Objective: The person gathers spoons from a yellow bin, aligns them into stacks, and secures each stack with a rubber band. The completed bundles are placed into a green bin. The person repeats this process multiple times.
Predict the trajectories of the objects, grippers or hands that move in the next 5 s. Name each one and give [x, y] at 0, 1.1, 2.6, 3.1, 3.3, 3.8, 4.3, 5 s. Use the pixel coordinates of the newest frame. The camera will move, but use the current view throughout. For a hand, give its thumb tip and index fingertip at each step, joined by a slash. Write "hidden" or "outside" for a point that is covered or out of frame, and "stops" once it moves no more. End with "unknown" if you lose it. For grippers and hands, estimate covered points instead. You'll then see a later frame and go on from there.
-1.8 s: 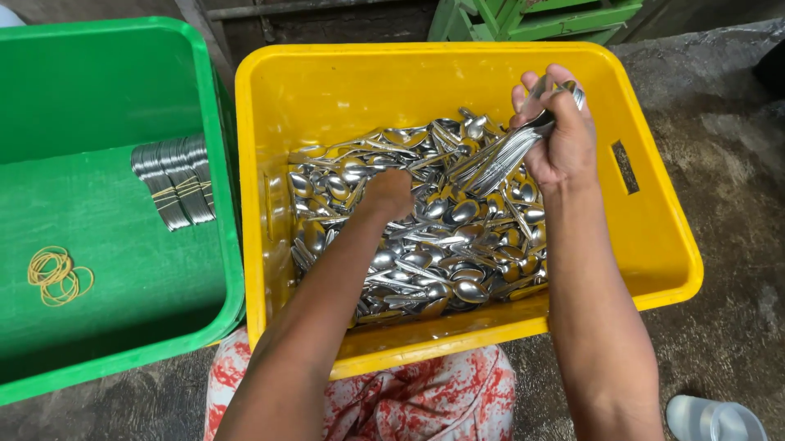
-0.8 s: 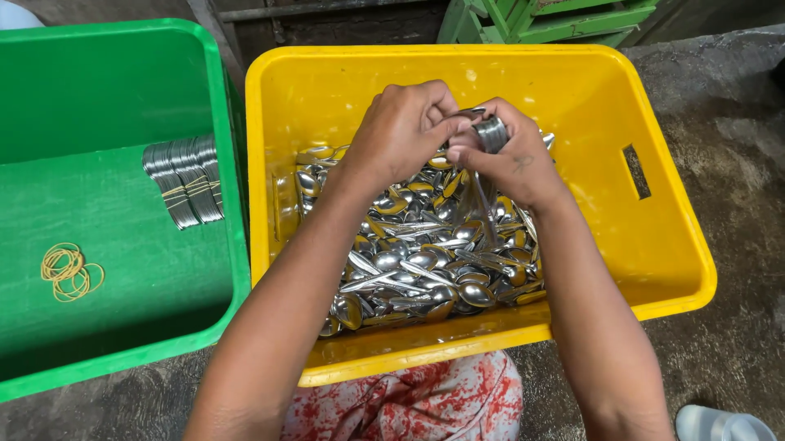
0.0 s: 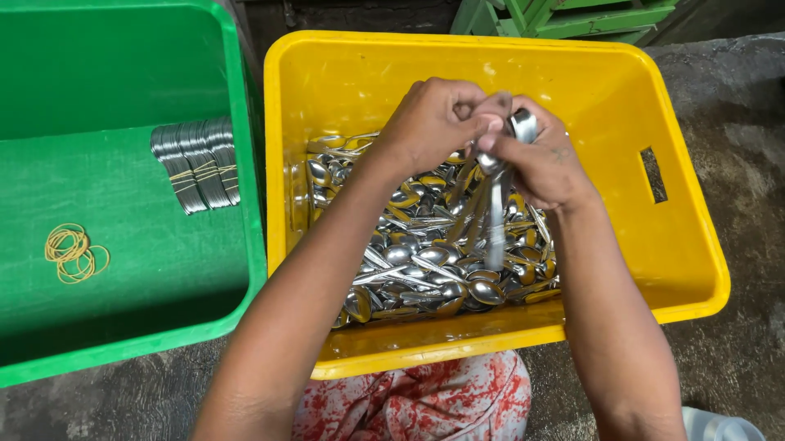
stack of nested steel spoons: [500, 172] [585, 181] [528, 214] [536, 222] [547, 227] [550, 237] [529, 234] [532, 232]
loose bunch of steel spoons: hidden hidden hidden hidden hidden [354, 239] [417, 146] [472, 200]
left hand: [495, 127]/[486, 119] [403, 203]/[401, 195] [362, 205]/[353, 206] [328, 259]/[331, 245] [322, 257]/[324, 248] [318, 240]/[315, 237] [439, 190]/[396, 176] [496, 236]/[481, 246]
right hand: [487, 144]/[496, 122] [640, 121]/[660, 105] [590, 164]/[628, 153] [587, 169]/[624, 160] [606, 178]/[644, 172] [613, 185]/[652, 175] [587, 175]/[611, 164] [509, 192]/[546, 168]

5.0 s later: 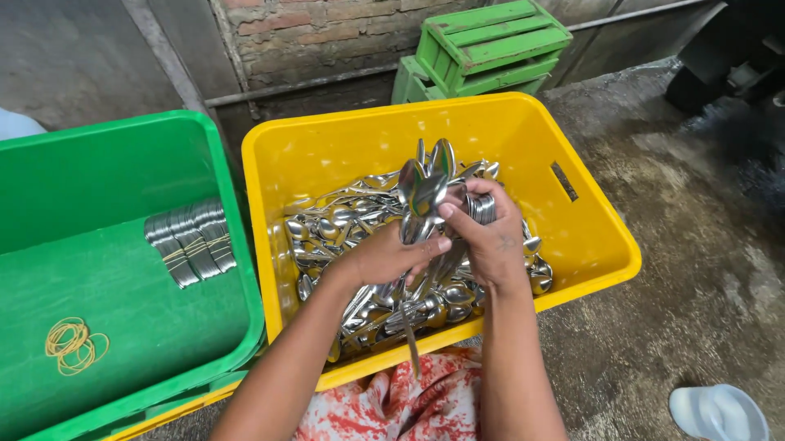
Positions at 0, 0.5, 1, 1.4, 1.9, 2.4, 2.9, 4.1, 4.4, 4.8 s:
stack of nested steel spoons: [464, 233] [453, 226] [469, 232] [476, 220] [481, 220] [444, 233] [465, 225] [450, 227] [443, 237] [493, 224]
loose bunch of steel spoons: [417, 220] [396, 205] [405, 225] [417, 236] [397, 211] [402, 226] [381, 202] [404, 231] [403, 236] [398, 253]
left hand: [440, 243]/[435, 257] [420, 211]/[414, 236] [421, 224]/[424, 256] [433, 241]/[440, 270] [414, 227]/[429, 239] [412, 243]/[406, 270] [399, 211]/[414, 221] [416, 244]/[410, 266] [422, 249]/[401, 253] [410, 289]/[392, 270]
right hand: [438, 206]/[461, 184] [476, 189]/[491, 167] [484, 185]/[498, 173] [478, 195]/[497, 182] [511, 180]/[528, 169] [456, 191]/[461, 178] [493, 195]/[516, 172] [425, 208]/[447, 187] [423, 221]/[434, 195] [523, 187]/[548, 172]

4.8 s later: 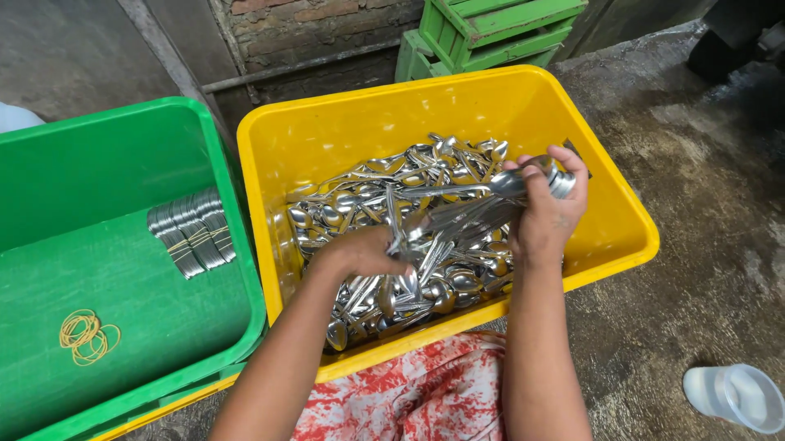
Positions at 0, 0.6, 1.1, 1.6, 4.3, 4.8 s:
stack of nested steel spoons: [497, 206] [477, 204] [448, 216] [453, 210] [449, 218] [377, 258]
left hand: [411, 276]/[393, 256] [447, 215]/[427, 224] [425, 218]/[417, 229] [436, 234]/[432, 255] [0, 267]/[9, 258] [383, 261]/[387, 234]
right hand: [528, 165]/[556, 148] [496, 160]/[512, 149] [445, 171]/[461, 153] [460, 169]/[472, 150] [460, 242]/[439, 187] [349, 264]/[337, 289]

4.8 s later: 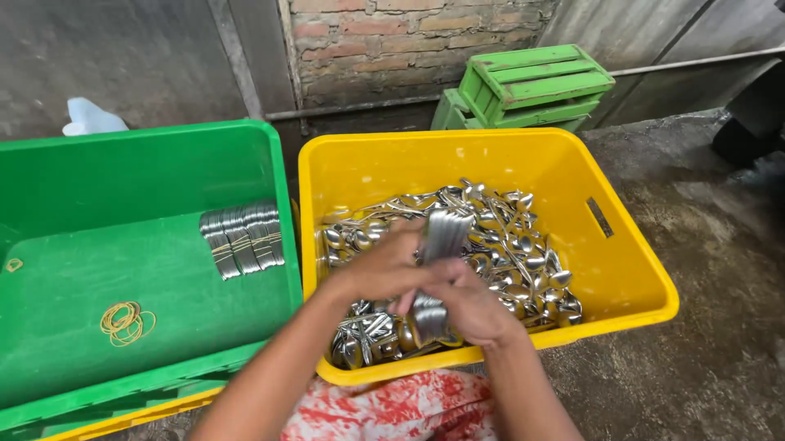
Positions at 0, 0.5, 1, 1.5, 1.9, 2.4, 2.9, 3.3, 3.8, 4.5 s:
stack of nested steel spoons: [438, 269] [434, 291] [418, 276] [412, 275] [415, 302] [381, 307] [358, 325] [344, 296] [328, 286] [400, 325]
yellow rubber band: hidden [466, 288] [446, 282] [454, 270] hidden hidden hidden hidden hidden [592, 373]
left hand: [447, 270]/[443, 252] [452, 261]/[463, 292] [440, 259]/[446, 286] [426, 252]/[433, 283] [441, 280]/[435, 310] [394, 283]/[382, 310] [341, 299]/[325, 334] [318, 283]/[313, 317] [356, 284]/[342, 300] [427, 312]/[422, 344]
right hand: [414, 271]/[398, 293] [470, 299]/[444, 279] [440, 311]/[451, 285] [468, 283]/[455, 284] [564, 278]/[558, 279] [634, 396]/[610, 373] outside outside outside [582, 380]/[577, 358]

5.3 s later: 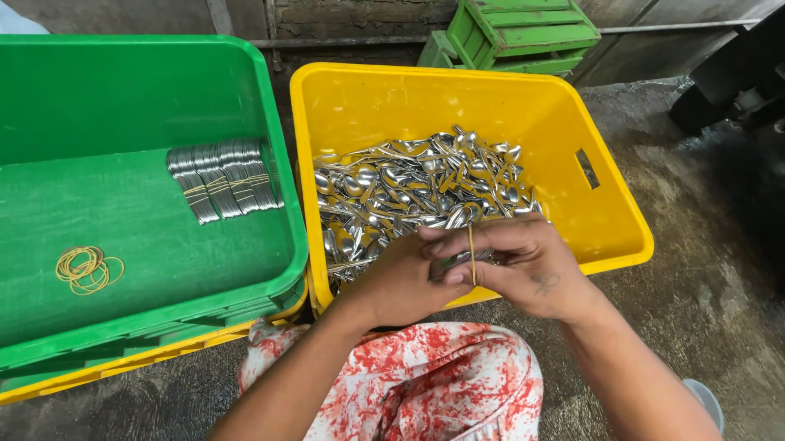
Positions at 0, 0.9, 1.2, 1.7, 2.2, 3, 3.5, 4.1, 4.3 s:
stack of nested steel spoons: [460, 257] [454, 240] [450, 241] [432, 237] [435, 230] [433, 228] [437, 232] [449, 258] [470, 276]
yellow rubber band: [472, 255] [472, 233] [504, 231] [429, 296] [422, 292] [429, 296] [435, 299] [532, 276] [495, 281]
left hand: [472, 276]/[465, 270] [462, 257]/[434, 270] [477, 257]/[445, 266] [478, 227]/[453, 235] [453, 213]/[443, 235] [447, 236]/[430, 265] [456, 236]/[454, 261] [471, 257]/[443, 295] [475, 287]/[462, 290]
right hand: [448, 282]/[444, 263] [452, 250]/[451, 211] [466, 251]/[477, 176] [407, 307]/[411, 268] [392, 295]/[402, 277] [396, 305]/[396, 280] [402, 303]/[398, 291] [499, 292]/[496, 226] [454, 290]/[447, 235]

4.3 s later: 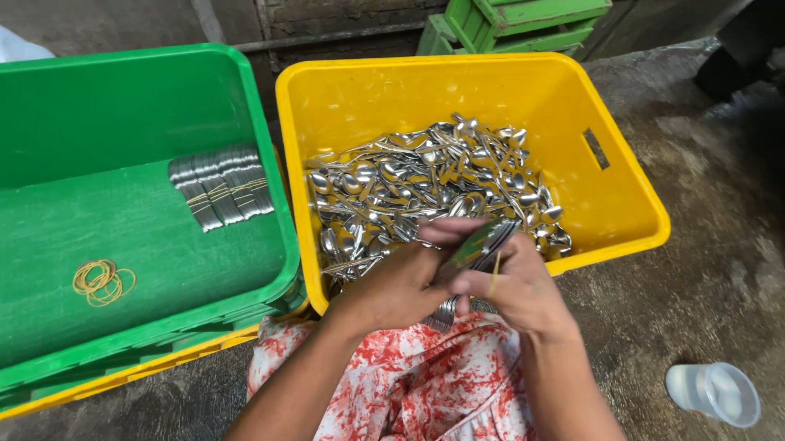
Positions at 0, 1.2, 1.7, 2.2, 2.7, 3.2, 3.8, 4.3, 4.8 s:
stack of nested steel spoons: [469, 267] [475, 305] [485, 329] [386, 269] [433, 304] [435, 309] [423, 291] [468, 323] [472, 316]
yellow rubber band: [495, 272] [523, 268] [451, 303] [533, 310] [502, 273] [432, 316] [485, 299] [505, 304] [507, 299]
left hand: [473, 279]/[462, 282] [468, 330]/[449, 332] [474, 363]/[479, 351] [382, 268]/[402, 290] [439, 317]/[427, 335] [442, 330]/[440, 337] [430, 299]/[442, 316] [459, 346]/[448, 342] [473, 339]/[459, 338]
right hand: [452, 283]/[444, 226] [491, 319]/[466, 265] [478, 267]/[447, 275] [695, 347]/[692, 322] [480, 334]/[467, 216] [488, 316]/[470, 313] [589, 306]/[558, 259] [500, 342]/[471, 280] [491, 319]/[498, 295]

